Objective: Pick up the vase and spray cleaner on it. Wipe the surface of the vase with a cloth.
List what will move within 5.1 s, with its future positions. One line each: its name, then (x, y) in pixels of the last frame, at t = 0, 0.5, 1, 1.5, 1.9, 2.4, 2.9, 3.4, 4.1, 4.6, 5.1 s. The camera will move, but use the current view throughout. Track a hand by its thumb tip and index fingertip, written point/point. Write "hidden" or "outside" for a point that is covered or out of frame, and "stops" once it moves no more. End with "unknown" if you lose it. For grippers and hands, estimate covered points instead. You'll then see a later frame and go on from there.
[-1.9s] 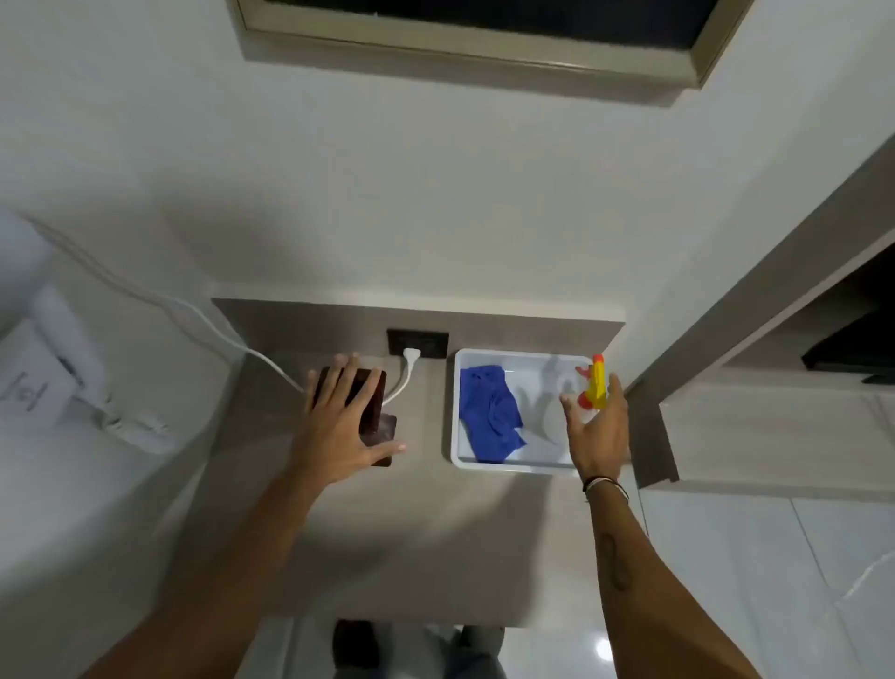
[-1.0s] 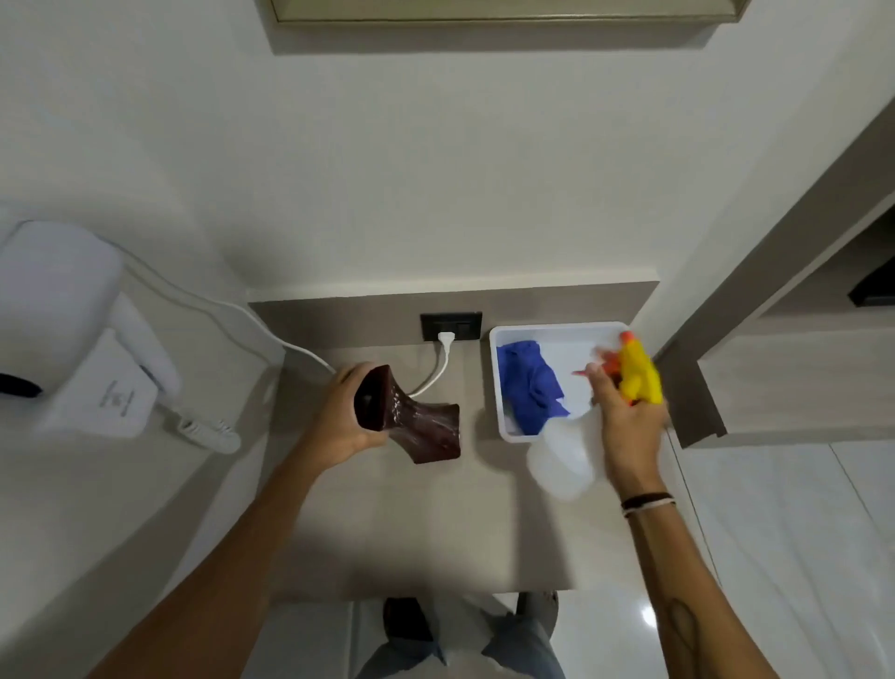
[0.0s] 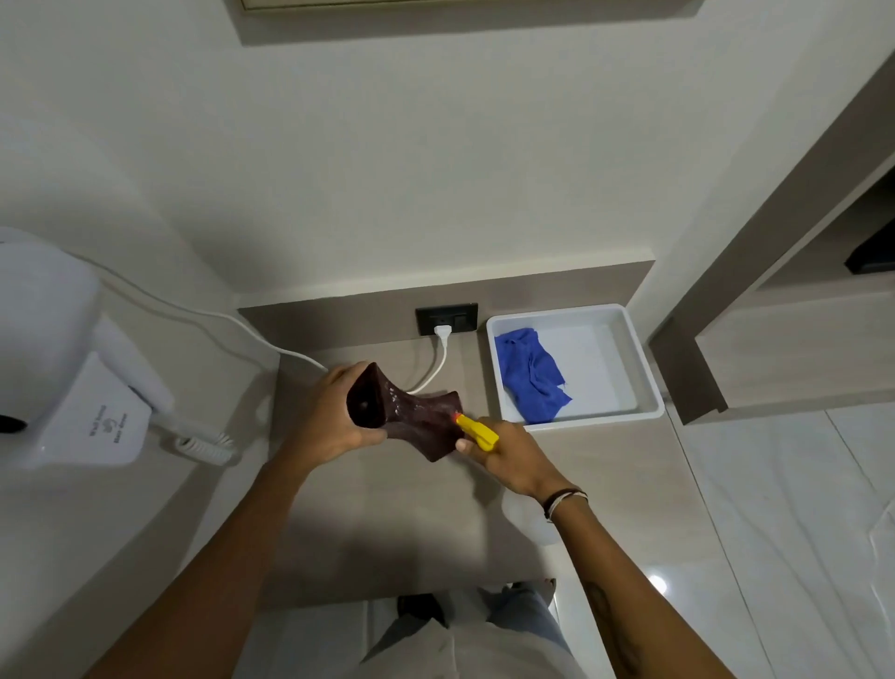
dark red vase: (406, 412) (398, 412) (404, 411) (412, 417) (414, 415) (411, 419) (408, 419) (415, 416) (423, 412) (410, 417) (402, 447)
spray bottle with yellow head: (506, 483) (490, 478) (490, 491) (512, 487) (486, 465) (513, 494) (591, 403) (606, 360) stops
blue cloth: (530, 375) (530, 375) (530, 375) (530, 375) (530, 375) (530, 375) (530, 375) (530, 375) (530, 375) (531, 360) (434, 437)
left hand: (385, 438)/(371, 369) (384, 401)/(363, 360) (397, 418)/(372, 384) (393, 415)/(371, 357) (395, 434)/(383, 384) (397, 417)/(379, 401) (404, 443)/(394, 373) (406, 449)/(396, 373) (422, 440)/(401, 361) (398, 450)/(377, 377) (383, 491)/(366, 422)
right hand: (456, 440)/(465, 444) (434, 440)/(448, 436) (437, 453)/(449, 454) (460, 457)/(478, 459) (454, 460)/(469, 459) (450, 463)/(465, 453) (567, 361)/(587, 344) (595, 349)/(619, 320) (504, 389)/(506, 340) (546, 370)/(544, 338) (454, 482)/(438, 425)

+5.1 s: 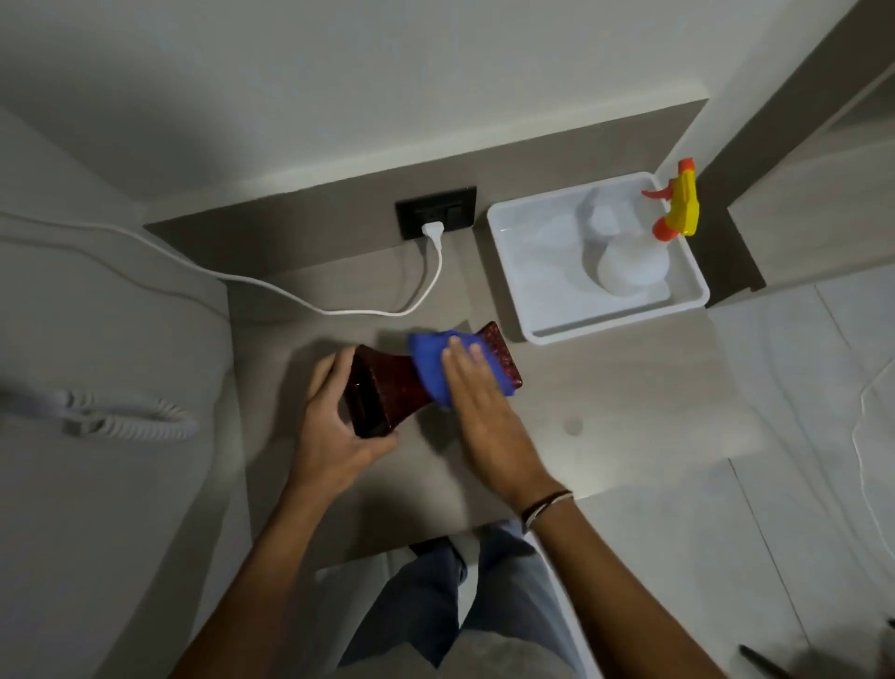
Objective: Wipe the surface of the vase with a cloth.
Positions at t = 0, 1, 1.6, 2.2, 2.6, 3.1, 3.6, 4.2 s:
dark red vase: (414, 382) (409, 376) (395, 385) (456, 371) (464, 370) (413, 369) stops
blue cloth: (447, 364) (502, 384) (406, 347) (402, 370) (405, 367) (466, 358) (494, 393) (478, 362)
left hand: (399, 439)/(361, 358) (379, 389)/(324, 314) (393, 427)/(367, 348) (404, 424)/(371, 346) (408, 419)/(372, 336) (408, 417)/(367, 330) (417, 400)/(356, 295) (397, 422)/(365, 328)
right hand: (483, 414)/(456, 349) (516, 390)/(513, 335) (435, 409)/(426, 325) (426, 440)/(410, 349) (434, 448)/(413, 354) (482, 415)/(467, 339) (507, 394)/(483, 356) (487, 400)/(497, 326)

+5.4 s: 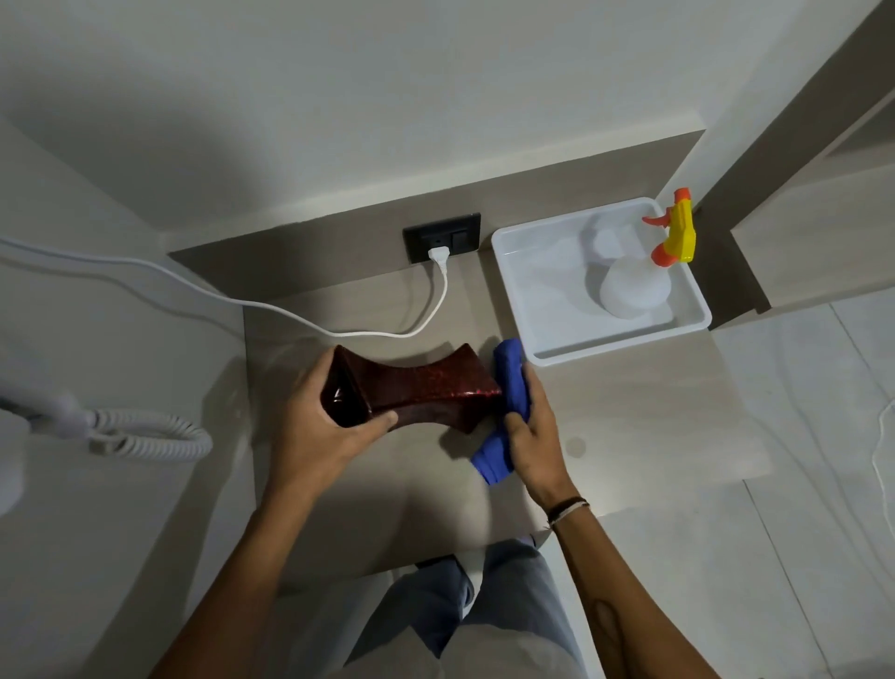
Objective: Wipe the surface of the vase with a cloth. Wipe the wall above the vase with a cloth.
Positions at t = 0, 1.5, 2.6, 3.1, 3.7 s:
dark red vase: (414, 391) (400, 408) (507, 397) (483, 432) (483, 432)
blue cloth: (508, 410) (445, 395) (616, 399) (541, 138) (576, 299)
left hand: (397, 416)/(357, 346) (396, 461)/(362, 377) (518, 435)/(470, 331) (445, 90)/outside (444, 208)/(338, 102)
right hand: (510, 421)/(526, 369) (443, 469)/(433, 383) (647, 404)/(622, 344) (592, 143)/(539, 79) (603, 292)/(570, 265)

